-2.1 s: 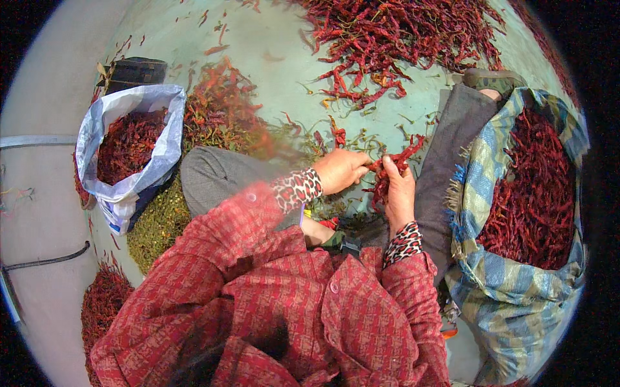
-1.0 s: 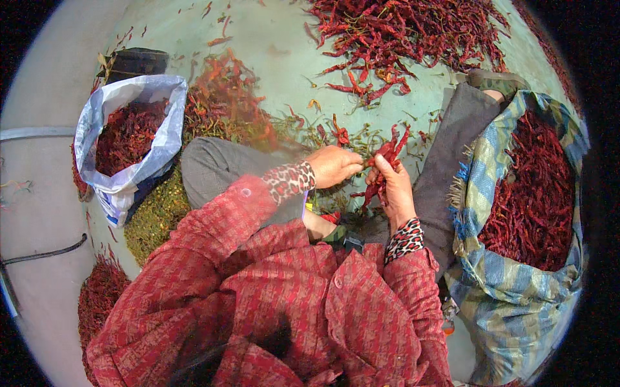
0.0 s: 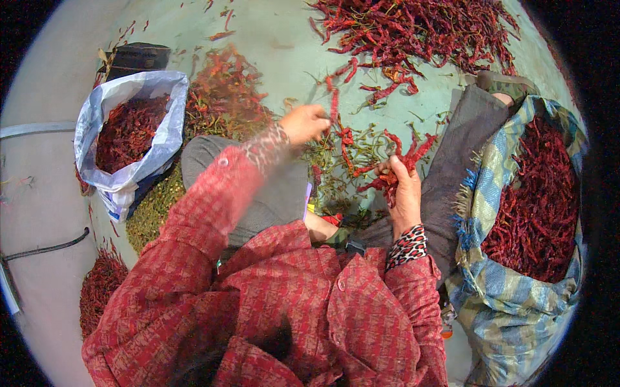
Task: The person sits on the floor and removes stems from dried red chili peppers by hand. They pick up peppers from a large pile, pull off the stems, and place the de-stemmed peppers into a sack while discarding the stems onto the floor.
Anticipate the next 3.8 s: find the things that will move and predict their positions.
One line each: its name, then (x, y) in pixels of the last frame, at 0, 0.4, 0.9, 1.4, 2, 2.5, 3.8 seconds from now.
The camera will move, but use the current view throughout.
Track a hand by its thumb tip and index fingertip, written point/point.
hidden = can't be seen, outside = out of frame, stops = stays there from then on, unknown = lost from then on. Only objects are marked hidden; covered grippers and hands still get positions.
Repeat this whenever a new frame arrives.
bunch of dried red chilies: (399, 166) (393, 165) (397, 165) (387, 165) (376, 166) (378, 169) (389, 166)
dark red chili: hidden (382, 92) (382, 92) (382, 92) (382, 92) (382, 92) (363, 134)
left hand: (329, 126)/(328, 123) (360, 157)/(357, 150) (348, 108)/(352, 97) (370, 151)/(371, 153) (362, 150)/(360, 148) (361, 159)/(363, 158) (340, 153)/(342, 148)
right hand: (395, 158)/(391, 157) (389, 156)/(389, 154) (393, 156)/(393, 153) (376, 167)/(379, 155) (369, 168)/(366, 160) (367, 173)/(363, 171) (377, 160)/(376, 161)

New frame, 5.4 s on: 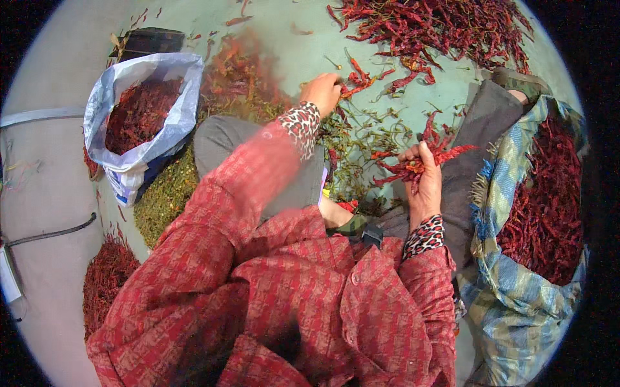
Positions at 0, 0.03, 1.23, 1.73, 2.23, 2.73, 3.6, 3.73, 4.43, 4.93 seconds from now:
bunch of dried red chilies: (422, 161) (422, 158) (411, 154) (417, 148) (398, 154) (424, 155) (433, 153) stops
left hand: (340, 87)/(340, 79) (345, 85)/(344, 77) (354, 108)/(355, 103) (340, 98)/(340, 93) (384, 145)/(382, 143) (395, 90)/(388, 82) (394, 135)/(395, 127) (407, 129)/(408, 122) (413, 118)/(424, 107) (408, 145)/(410, 135)
right hand: (428, 145)/(421, 148) (426, 145)/(419, 148) (399, 150)/(399, 144) (400, 148)/(398, 146) (386, 156)/(384, 150) (417, 148)/(413, 146) (434, 142)/(433, 139) (446, 144)/(442, 141) (433, 139)/(431, 137) (421, 147)/(423, 141)

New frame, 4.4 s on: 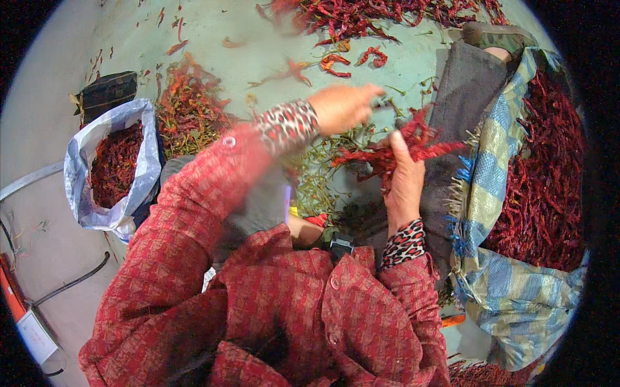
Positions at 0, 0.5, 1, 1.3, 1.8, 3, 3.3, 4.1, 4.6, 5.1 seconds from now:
bunch of dried red chilies: (402, 151) (396, 156) (510, 354) (435, 245) (381, 211) hidden hidden hidden hidden hidden
left hand: (368, 114)/(380, 96) (361, 154)/(363, 139) (377, 187)/(382, 164) (366, 205)/(392, 169) (333, 227)/(330, 225) (378, 64)/(368, 55) (381, 130)/(383, 121) (353, 134)/(355, 123) (368, 115)/(367, 108) (333, 63)/(325, 59)
right hand: (394, 136)/(394, 131) (374, 155)/(378, 147) (525, 309)/(517, 285) (423, 221)/(423, 200) (355, 228)/(364, 210) (481, 240)/(483, 219) (398, 126)/(391, 116) (370, 125)/(364, 123) (396, 121)/(388, 124) (386, 126)/(380, 128)

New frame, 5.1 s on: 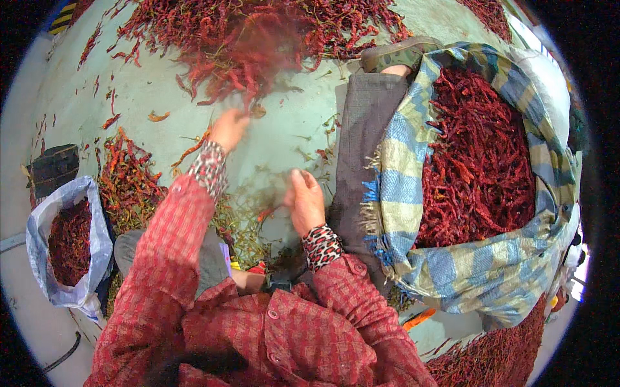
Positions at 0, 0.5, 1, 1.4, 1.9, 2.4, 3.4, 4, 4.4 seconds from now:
bunch of dried red chilies: hidden (280, 172) (305, 170) (293, 171) (303, 168) (306, 169) (291, 185) (290, 190) (316, 178)
slim red chili: hidden (262, 143) (262, 143) (277, 184) hidden hidden hidden hidden hidden
thick dark red chili: hidden hidden hidden hidden hidden (255, 144) (255, 144) (278, 179) hidden
left hand: (244, 122)/(238, 119) (263, 199)/(259, 189) (256, 131)/(254, 123) (272, 187)/(269, 184) (235, 149)/(237, 145) (227, 123)/(223, 118) (225, 148)/(222, 138) (251, 200)/(251, 197) (272, 214)/(270, 210)
right hand: (296, 171)/(292, 173) (271, 178)/(271, 181) (294, 169)/(295, 173) (283, 173)/(283, 173) (300, 164)/(296, 164) (299, 162)/(294, 169) (284, 174)/(282, 172) (269, 191)/(270, 188) (313, 166)/(309, 170)

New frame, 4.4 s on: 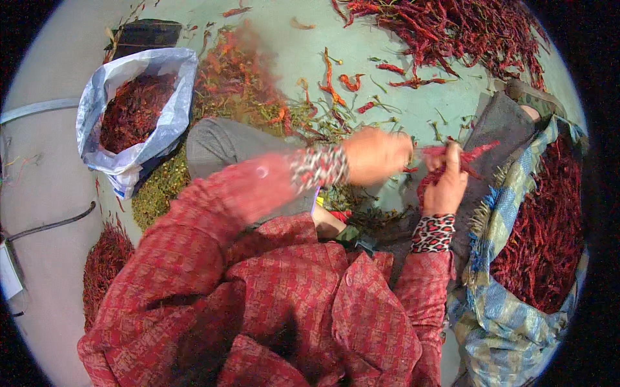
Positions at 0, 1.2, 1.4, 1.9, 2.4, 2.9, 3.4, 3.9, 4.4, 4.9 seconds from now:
bunch of dried red chilies: (448, 163) (413, 159) (421, 157) (439, 157) (442, 159) (416, 152) (423, 152) (434, 153) (432, 156) (422, 165)
long dark red chili: (417, 82) (417, 82) (417, 82) (452, 72) (402, 108) (388, 171) hidden hidden hidden hidden
left hand: (399, 171)/(397, 167) (400, 146)/(395, 144) (410, 138)/(402, 139) (443, 89)/(435, 81) (401, 74)/(407, 83) (406, 137)/(405, 136) (389, 75)/(390, 66) (424, 80)/(428, 71) (405, 85)/(405, 79) (412, 154)/(414, 135)
right hand: (452, 150)/(445, 151) (399, 161)/(396, 156) (404, 158)/(402, 154) (444, 143)/(437, 138) (446, 140)/(439, 141) (403, 148)/(401, 146) (428, 143)/(428, 141) (445, 143)/(441, 141) (439, 142)/(434, 144) (428, 147)/(425, 142)

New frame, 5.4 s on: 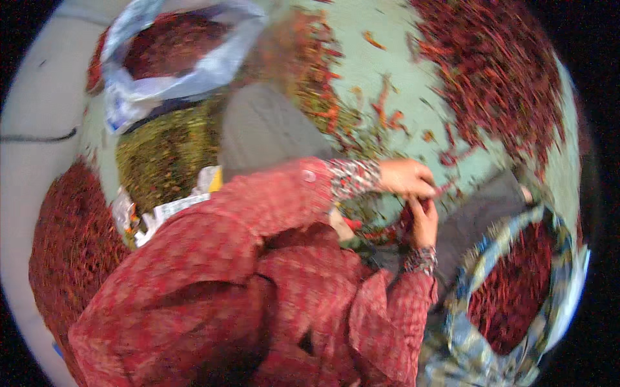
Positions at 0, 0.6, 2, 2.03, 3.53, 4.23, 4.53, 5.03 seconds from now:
bunch of dried red chilies: (410, 213) (430, 205) (456, 209) (454, 207) (450, 202) (443, 205) (442, 200) (450, 206)
dark red chili: hidden hidden hidden hidden (463, 141) (451, 163) (451, 171) (451, 185)
left hand: (432, 195)/(430, 195) (436, 187)/(433, 184) (422, 160)/(421, 158) (427, 156)/(426, 154) (429, 134)/(431, 128) (450, 153)/(455, 150) (430, 186)/(432, 180) (436, 183)/(433, 180)
right hand: (413, 198)/(413, 190) (425, 196)/(424, 191) (470, 199)/(466, 195) (470, 198)/(466, 194) (461, 192)/(460, 188) (454, 194)/(453, 193) (450, 189)/(447, 186) (466, 198)/(462, 197)

